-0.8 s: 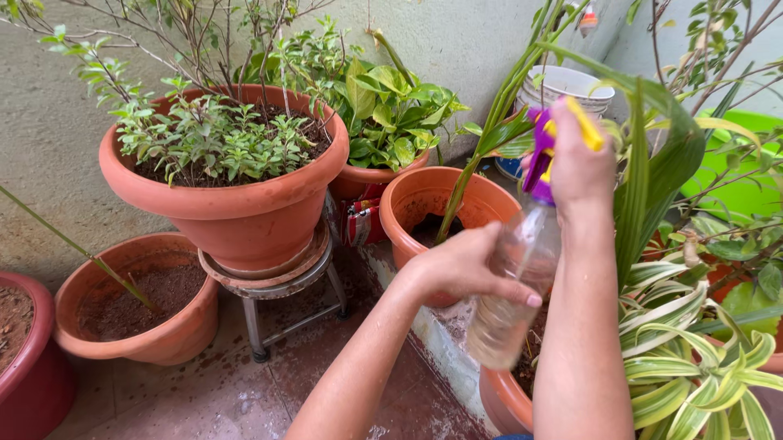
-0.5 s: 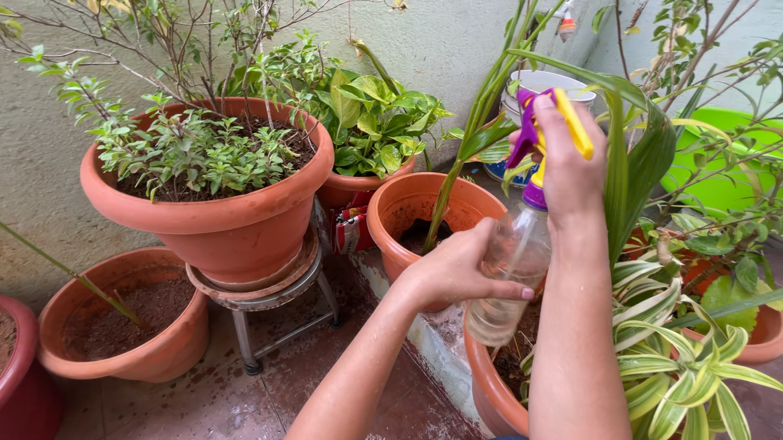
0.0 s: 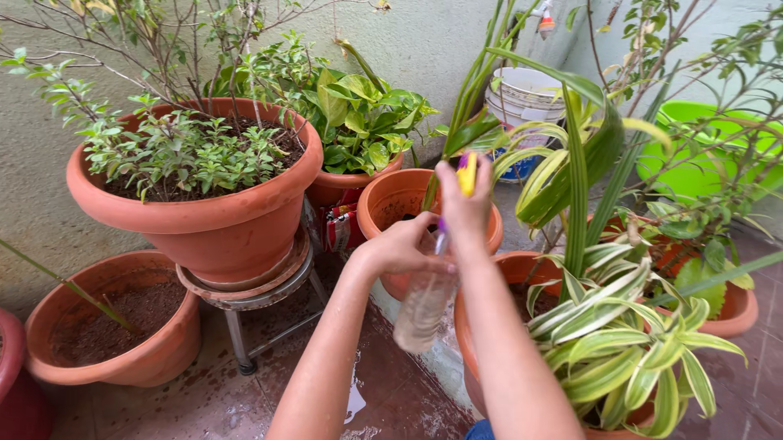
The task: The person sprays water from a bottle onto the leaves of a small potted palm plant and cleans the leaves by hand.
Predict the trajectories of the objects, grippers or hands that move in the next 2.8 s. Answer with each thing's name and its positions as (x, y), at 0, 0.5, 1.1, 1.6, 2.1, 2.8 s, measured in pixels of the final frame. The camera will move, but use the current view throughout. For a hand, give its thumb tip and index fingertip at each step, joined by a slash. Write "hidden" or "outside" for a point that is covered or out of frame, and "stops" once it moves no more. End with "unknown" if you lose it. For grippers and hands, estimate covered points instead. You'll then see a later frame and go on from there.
clear spray bottle with purple and yellow trigger: (438, 263) (454, 230) (423, 283) (396, 294) (404, 295) (410, 282)
left hand: (449, 272)/(438, 221) (449, 262)/(436, 201) (421, 204)/(424, 194) (420, 198)/(431, 211) (408, 187)/(436, 205) (425, 189)/(432, 204)
right hand: (443, 162)/(464, 152) (471, 163)/(505, 131) (430, 213)/(453, 189) (388, 241)/(438, 204) (408, 233)/(454, 206) (405, 235)/(458, 197)

